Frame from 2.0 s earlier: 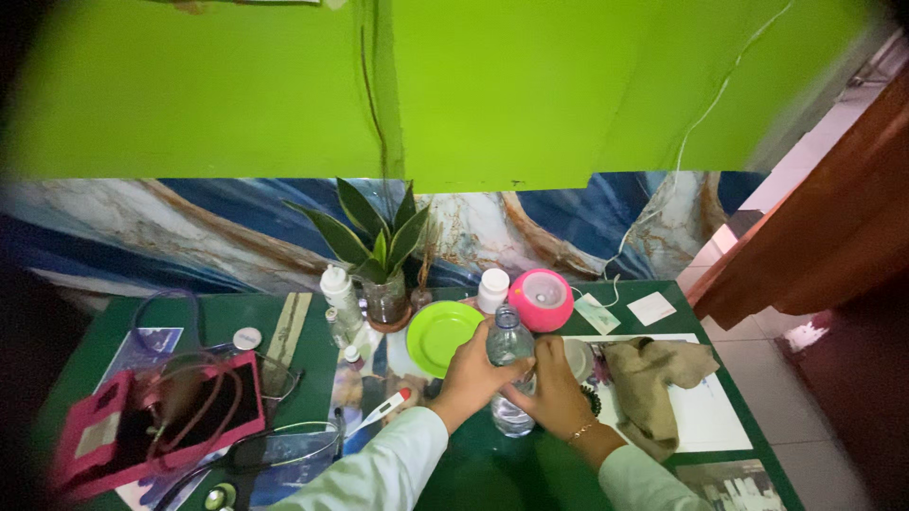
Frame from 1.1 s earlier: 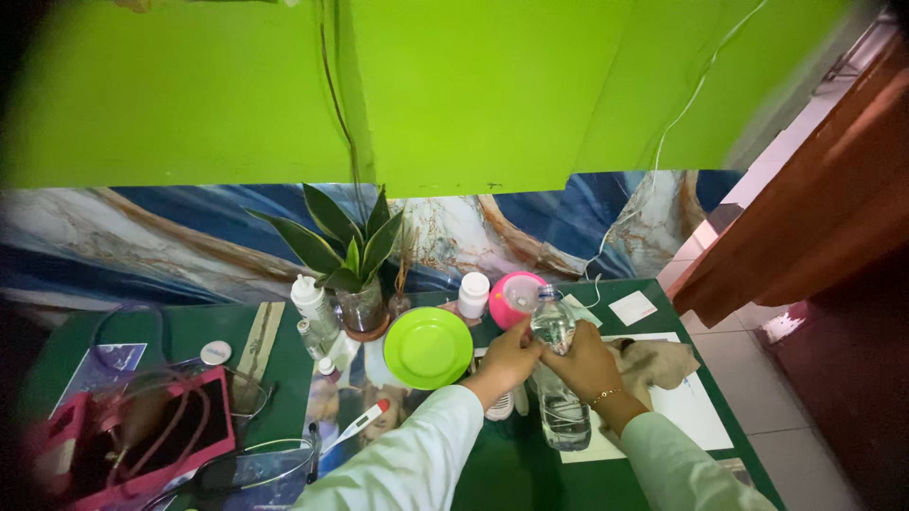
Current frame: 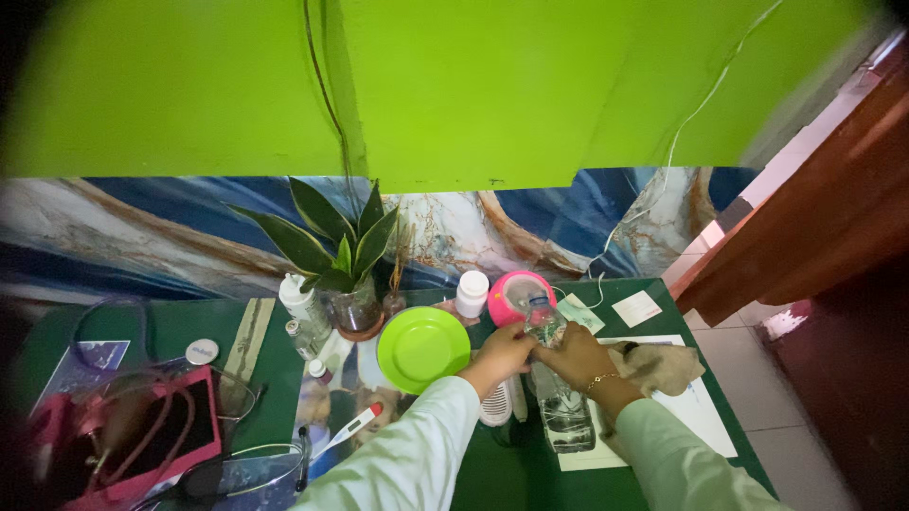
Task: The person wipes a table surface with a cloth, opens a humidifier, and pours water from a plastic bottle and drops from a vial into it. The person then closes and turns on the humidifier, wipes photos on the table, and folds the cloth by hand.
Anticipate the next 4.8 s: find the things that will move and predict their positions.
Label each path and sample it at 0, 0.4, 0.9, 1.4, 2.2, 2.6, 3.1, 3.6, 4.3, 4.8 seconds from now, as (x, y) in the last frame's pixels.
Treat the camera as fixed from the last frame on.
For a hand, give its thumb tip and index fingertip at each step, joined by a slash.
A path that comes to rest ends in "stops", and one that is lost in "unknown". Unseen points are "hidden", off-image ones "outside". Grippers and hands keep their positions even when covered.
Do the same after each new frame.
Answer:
clear plastic water bottle: (560, 383) (558, 384) (558, 384) (556, 377) (466, 372) (405, 375) (372, 383) (377, 370) (363, 346) (356, 343)
blue bottle cap: hidden hidden hidden hidden (533, 302) (405, 339) (357, 363) (371, 343) (356, 309) (351, 301)
left hand: (533, 339)/(536, 335) (532, 340)/(535, 336) (532, 339)/(535, 334) (543, 340)/(527, 324) (494, 390)/(462, 335) (426, 398)/(388, 339) (390, 400)/(351, 349) (393, 386)/(357, 336) (352, 372)/(315, 327) (341, 375)/(343, 358)
right hand: (531, 350)/(567, 337) (528, 351)/(564, 338) (530, 351)/(565, 341) (538, 358)/(570, 339) (521, 309)/(532, 280) (402, 355)/(394, 326) (369, 381)/(351, 350) (369, 362)/(377, 328) (347, 318)/(372, 298) (347, 315)/(368, 287)

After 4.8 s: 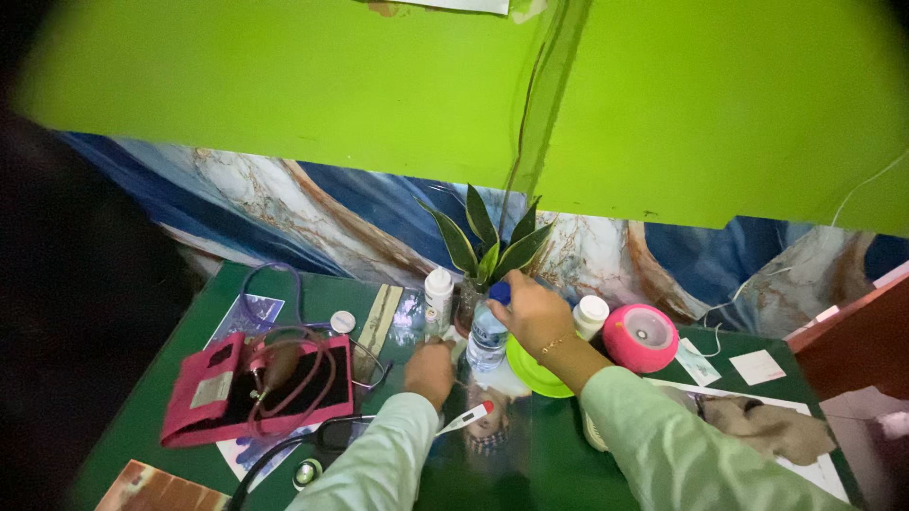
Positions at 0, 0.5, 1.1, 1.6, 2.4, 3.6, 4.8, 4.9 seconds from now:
small dark vial with label: hidden hidden (569, 390) (652, 401) (678, 396) (675, 336) (677, 310) (681, 309)
small white vial cap: hidden hidden (567, 378) (650, 380) (672, 359) (655, 302) (622, 310) (623, 313)
left hand: (452, 361)/(455, 346) (450, 374)/(457, 360) (571, 391)/(574, 369) (660, 386)/(648, 377) (695, 376)/(664, 364) (673, 307)/(651, 318) (631, 300)/(618, 305) (629, 301)/(616, 305)
right hand: (492, 305)/(512, 284) (523, 315)/(536, 287) (583, 407)/(559, 391) (647, 411)/(645, 398) (674, 402)/(675, 389) (675, 346)/(685, 336) (658, 309)/(671, 302) (662, 308)/(675, 304)

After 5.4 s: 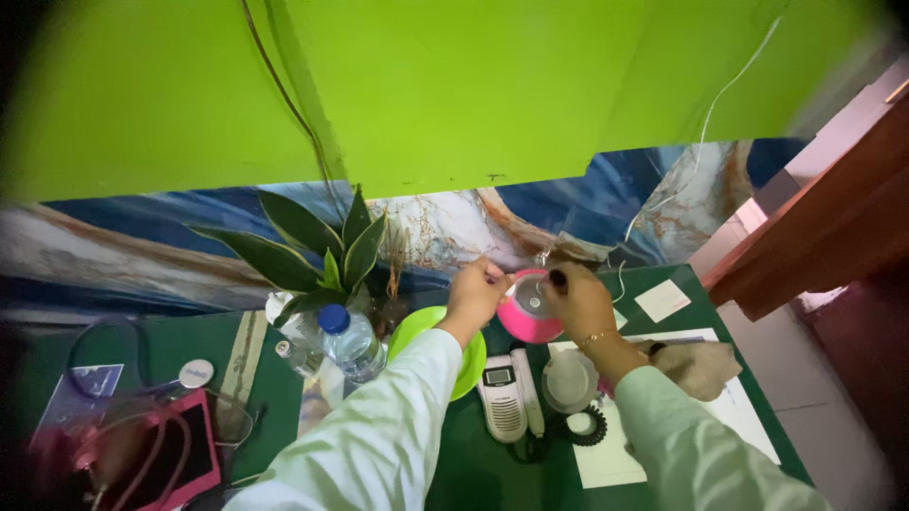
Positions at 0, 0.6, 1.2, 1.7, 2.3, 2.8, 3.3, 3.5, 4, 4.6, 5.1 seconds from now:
small dark vial with label: (558, 280) (558, 279) (559, 279) (554, 278) (566, 281) (528, 350) (507, 359) (502, 366) (491, 367) (456, 385) (376, 410)
small white vial cap: (508, 288) (508, 288) (503, 286) (503, 275) (505, 282) (504, 321) (485, 322) (486, 330) (479, 327) (439, 354) (375, 379)
left hand: (513, 277)/(503, 280) (512, 280)/(504, 283) (508, 282)/(496, 286) (506, 273)/(495, 276) (507, 279)/(496, 281) (520, 321)/(508, 323) (495, 332)/(490, 323) (494, 342)/(501, 320) (476, 331)/(484, 333) (435, 363)/(457, 354) (380, 373)/(400, 376)
right hand: (545, 278)/(556, 262) (547, 281)/(559, 267) (542, 287)/(553, 268) (544, 282)/(554, 267) (582, 284)/(579, 287) (540, 346)/(529, 348) (523, 349)/(506, 372) (521, 352)/(500, 393) (513, 352)/(481, 391) (463, 364)/(472, 421) (379, 398)/(365, 365)

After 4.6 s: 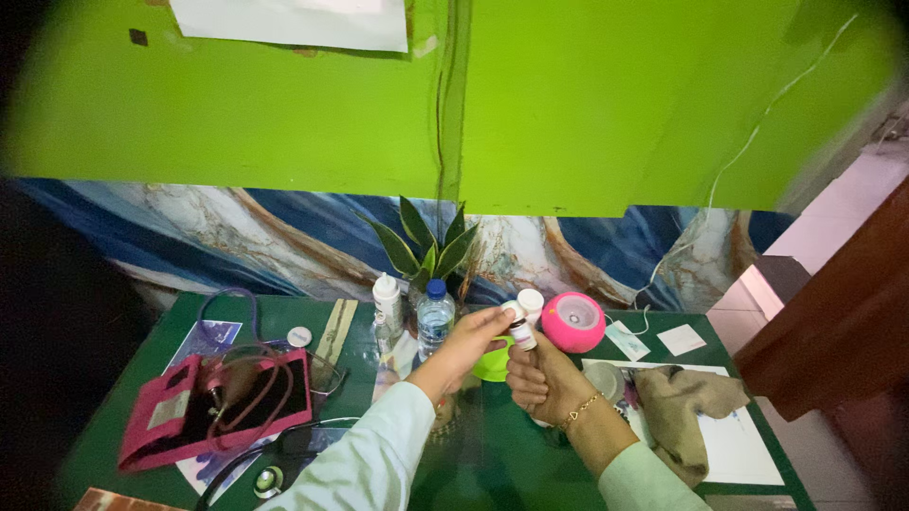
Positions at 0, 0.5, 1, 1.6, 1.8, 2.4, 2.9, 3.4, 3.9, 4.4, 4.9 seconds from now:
small dark vial with label: (523, 335) (463, 344) (432, 337) (412, 344) (408, 353) (408, 366) (409, 363) (404, 356) stops
small white vial cap: (513, 311) (469, 318) (449, 336) (425, 339) (411, 344) (408, 357) (408, 353) stops
translucent humidifier lid: (604, 382) (604, 382) (604, 382) (604, 382) (604, 382) (604, 382) (604, 382) (604, 382) (604, 382) (600, 385) (590, 361)
left hand: (509, 317)/(522, 319) (467, 322)/(476, 332) (451, 356)/(439, 344) (427, 353)/(418, 336) (415, 358)/(413, 338) (412, 364)/(411, 356) (411, 361)/(408, 348) (432, 378)/(420, 367) (526, 374)/(523, 360) (547, 375)/(546, 367) (570, 335)/(584, 347)
right hand: (527, 324)/(532, 361) (474, 326)/(462, 309) (445, 329)/(462, 334) (425, 333)/(438, 332) (414, 361)/(412, 332) (406, 402)/(406, 356) (411, 401)/(412, 357) (462, 371)/(457, 358) (626, 374)/(634, 376) (620, 390)/(619, 388) (610, 372)/(606, 347)

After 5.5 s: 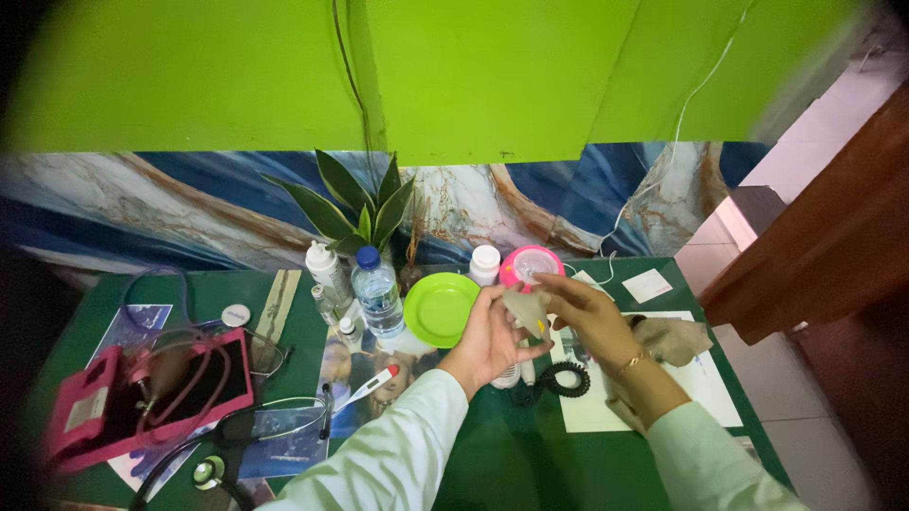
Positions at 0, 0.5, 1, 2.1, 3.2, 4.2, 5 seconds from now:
translucent humidifier lid: (527, 309) (537, 262) (531, 257) (530, 260) (533, 260) stops
beige cloth: (665, 348) (665, 348) (665, 348) (665, 348) (665, 348) (608, 344) (605, 333)
left hand: (498, 285)/(525, 282) (490, 263)/(504, 273) (493, 262)/(500, 270) (508, 264)/(512, 261) (513, 269)/(512, 263) (543, 318)/(548, 315) (569, 348)/(570, 336)
right hand: (549, 299)/(536, 279) (550, 255)/(551, 247) (534, 250)/(541, 244) (544, 304)/(530, 242) (539, 302)/(549, 233) (598, 338)/(598, 313) (589, 349)/(571, 337)

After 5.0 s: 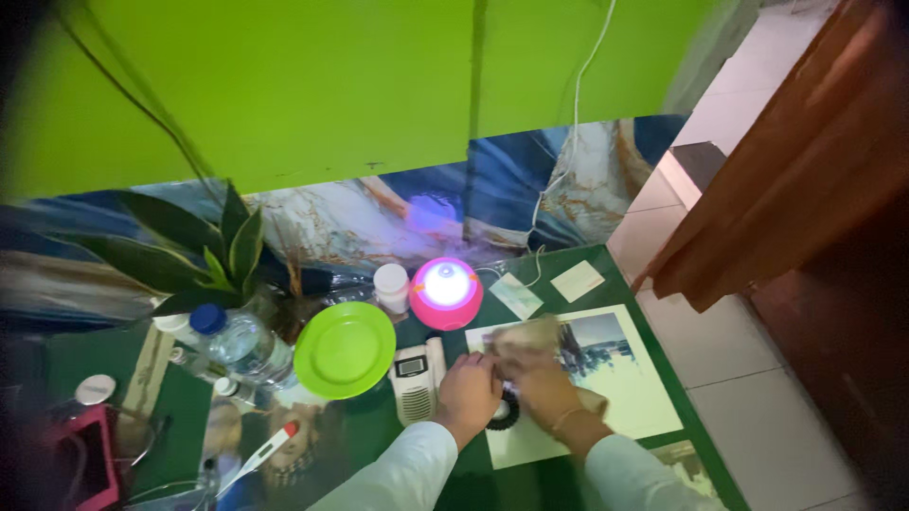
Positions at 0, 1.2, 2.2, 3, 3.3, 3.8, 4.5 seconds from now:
beige cloth: (533, 352) (620, 308) (649, 261) (664, 265) (634, 253) (643, 366) outside
left hand: (493, 376)/(494, 360) (556, 335)/(559, 305) (570, 324)/(576, 293) (557, 325)/(561, 297) (560, 340)/(564, 310) (556, 406)/(565, 365) outside
right hand: (520, 369)/(500, 357) (578, 332)/(576, 303) (622, 261)/(626, 253) (650, 276)/(645, 272) (609, 281)/(597, 261) (598, 393)/(583, 366) outside

